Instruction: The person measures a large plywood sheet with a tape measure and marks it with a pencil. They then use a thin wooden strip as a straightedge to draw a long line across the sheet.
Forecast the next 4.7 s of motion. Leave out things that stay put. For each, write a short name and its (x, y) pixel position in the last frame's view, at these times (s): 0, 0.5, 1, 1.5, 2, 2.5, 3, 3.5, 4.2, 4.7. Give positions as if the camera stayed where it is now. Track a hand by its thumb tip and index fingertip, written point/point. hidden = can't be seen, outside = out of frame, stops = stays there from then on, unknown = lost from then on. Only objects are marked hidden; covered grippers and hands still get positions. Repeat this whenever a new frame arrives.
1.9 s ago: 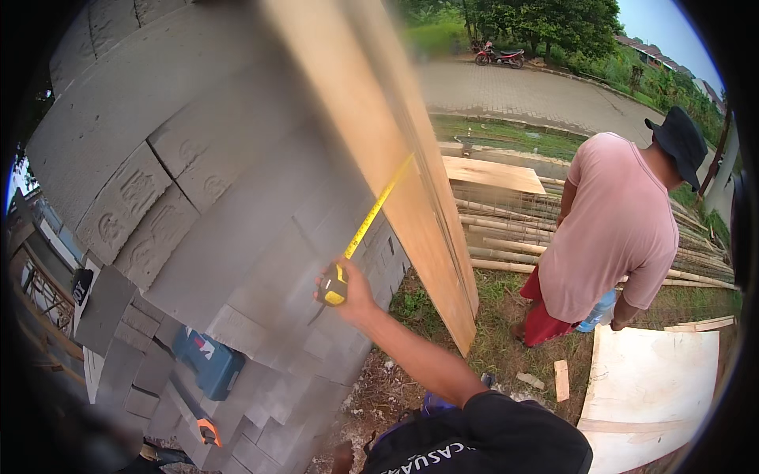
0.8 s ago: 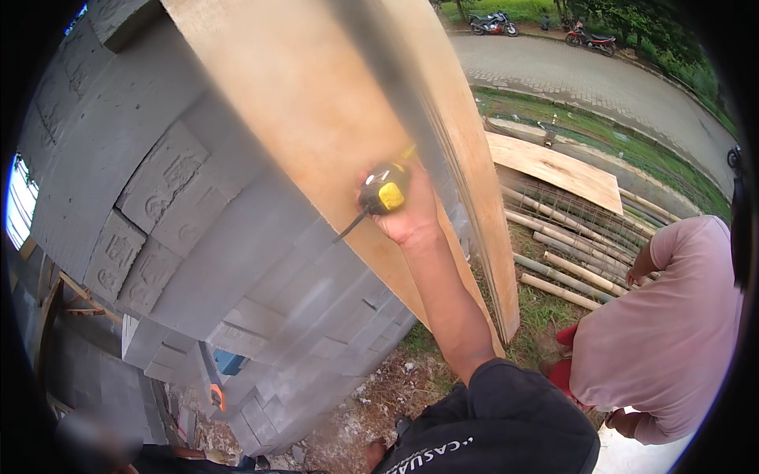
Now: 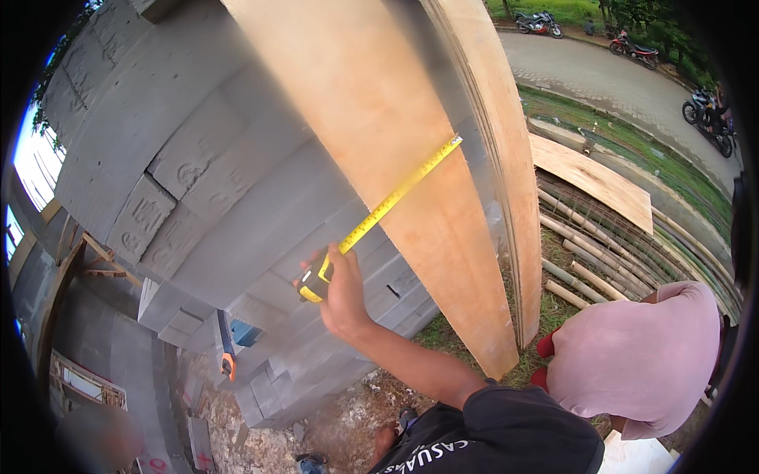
yellow and black tape measure: (315, 280) (312, 261) (328, 282) (334, 286) (442, 358) (425, 367) (424, 367) (454, 356) (314, 217) (192, 70)
left hand: (394, 424)/(398, 426) (391, 429)/(397, 433) (390, 424)/(395, 429) (394, 423)/(398, 429) (391, 426)/(393, 430) (389, 418)/(392, 425) (392, 423)/(393, 429) (397, 401)/(395, 406) (398, 392)/(400, 399) (393, 391)/(395, 397)
right hand: (330, 247)/(324, 248) (337, 230)/(327, 233) (346, 254)/(336, 254) (350, 259)/(341, 257) (451, 341)/(447, 341) (432, 356)/(427, 355) (430, 355)/(425, 354) (467, 340)/(462, 342) (322, 177)/(313, 178) (211, 43)/(207, 41)

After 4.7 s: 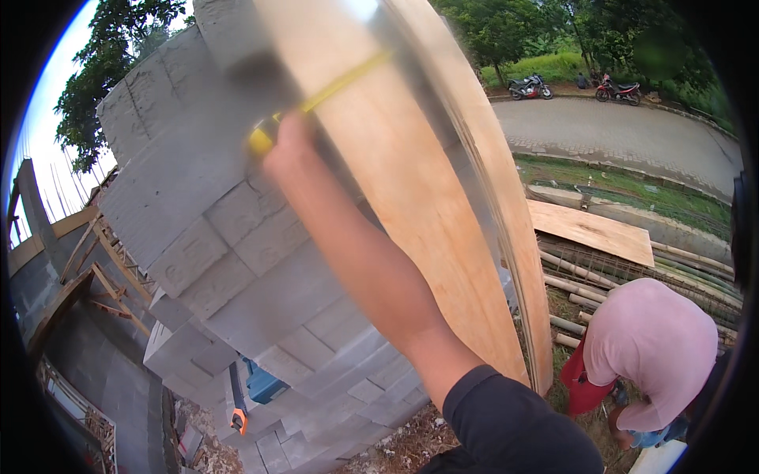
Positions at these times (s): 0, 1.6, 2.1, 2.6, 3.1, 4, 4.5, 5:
yellow and black tape measure: (266, 135) (393, 398) outside hidden hidden hidden hidden hidden
left hand: (414, 446)/(416, 452) (390, 469)/(390, 466) outside (401, 449)/(397, 450) outside unknown
right hand: (285, 116)/(279, 113) (386, 395)/(389, 394) outside outside unknown

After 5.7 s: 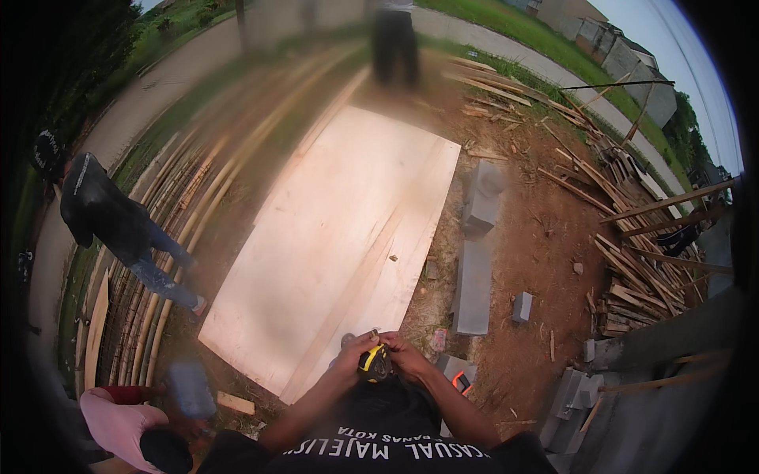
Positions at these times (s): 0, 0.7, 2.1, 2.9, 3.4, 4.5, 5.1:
yellow and black tape measure: (375, 363) (343, 278) hidden (255, 309) (278, 281) (209, 340) (239, 369)
short dark pencil: hidden hidden (263, 198) hidden hidden hidden (272, 315)
left hand: (373, 339)/(385, 347) (333, 256)/(341, 254) (263, 202)/(268, 209) (244, 302)/(255, 304) (266, 274)/(270, 276) (208, 338)/(210, 338) (229, 362)/(234, 366)
right hand: (376, 355)/(367, 345) (346, 267)/(332, 273) (262, 200)/(265, 200) (245, 220)/(251, 210) (233, 202)/(238, 200) (274, 315)/(278, 313) (272, 320)/(275, 317)

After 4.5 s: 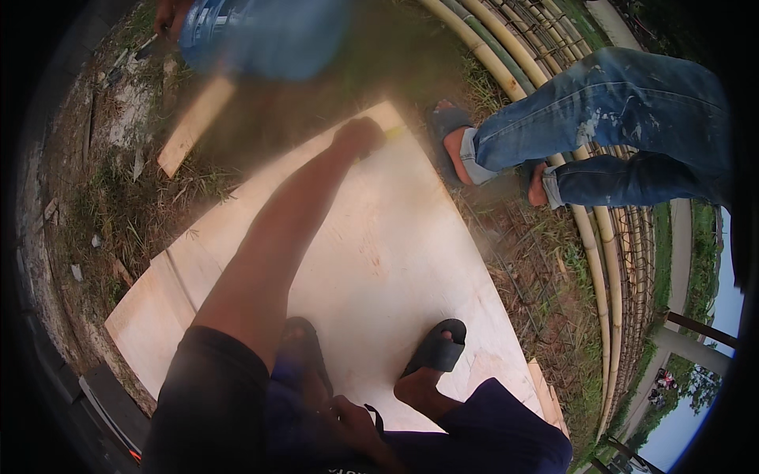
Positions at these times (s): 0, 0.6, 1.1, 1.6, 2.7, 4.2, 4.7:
yellow and black tape measure: (368, 143) (261, 186) (218, 226) (216, 226) (210, 228) (218, 221) (218, 223)
short dark pencil: hidden (325, 407) (319, 403) (324, 402) (324, 402) (336, 174) (349, 131)
left hand: (373, 141)/(371, 149) (287, 168)/(277, 173) (231, 218)/(221, 221) (226, 212)/(222, 227) (229, 214)/(220, 222) (228, 210)/(222, 216) (227, 212)/(219, 215)
right hand: (322, 410)/(328, 408) (312, 408)/(320, 404) (305, 404)/(310, 394) (308, 405)/(313, 396) (309, 404)/(315, 395) (328, 179)/(328, 171) (337, 135)/(341, 135)

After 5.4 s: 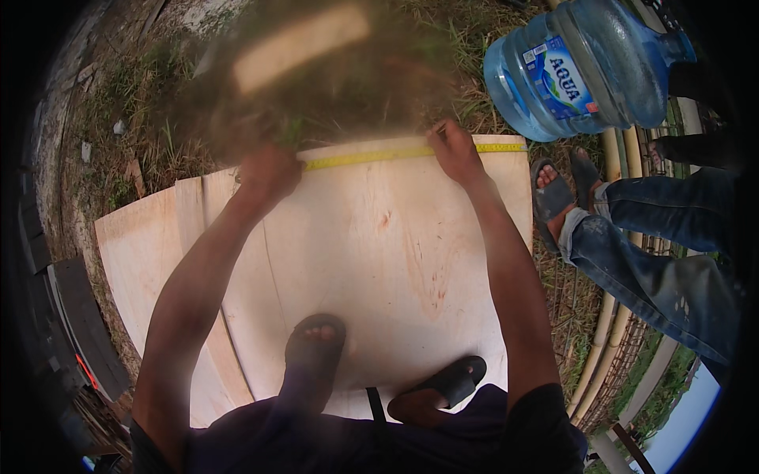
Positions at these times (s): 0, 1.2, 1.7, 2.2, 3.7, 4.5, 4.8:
yellow and black tape measure: (285, 171) (286, 170) (286, 170) (284, 170) (282, 162) (281, 157) (283, 155)
short dark pencil: (440, 132) (441, 134) (443, 133) (442, 133) (416, 240) (425, 266) (513, 311)
right hand: (429, 134)/(435, 134) (429, 133)/(434, 134) (431, 134)/(435, 134) (429, 133)/(434, 134) (409, 241)/(415, 239) (420, 266)/(425, 264) (511, 312)/(516, 310)

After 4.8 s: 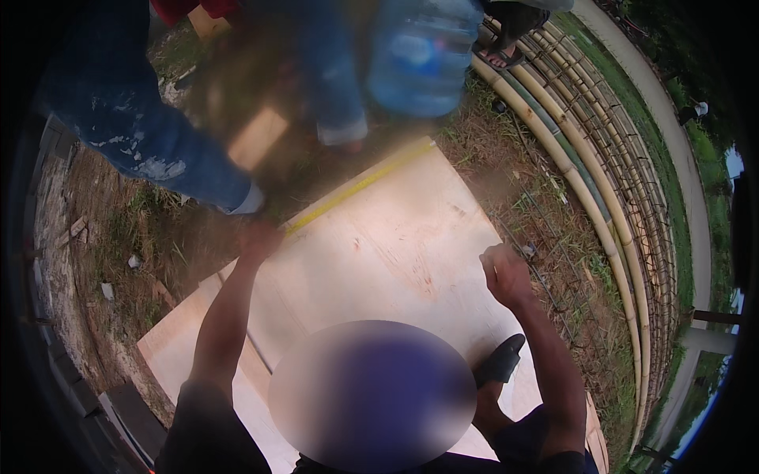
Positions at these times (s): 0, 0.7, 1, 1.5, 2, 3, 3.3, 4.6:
yellow and black tape measure: (268, 237) (322, 318) (340, 420) outside (416, 432) (414, 454) outside (433, 447)
short dark pencil: (485, 257) (592, 195) (576, 240) (502, 286) (563, 362) (550, 427) (540, 433) (522, 392)
left hand: (282, 233)/(268, 235) (334, 297)/(331, 308) (339, 396)/(340, 405) outside (431, 422)/(424, 426) (419, 454)/(416, 448) (424, 472)/(422, 467) (446, 440)/(435, 443)
right hand: (483, 258)/(487, 255) (590, 206)/(594, 202) (572, 241)/(574, 238) (500, 289)/(502, 283) (560, 363)/(562, 360) (546, 428)/(545, 427) (536, 435)/(536, 434) (518, 396)/(517, 391)

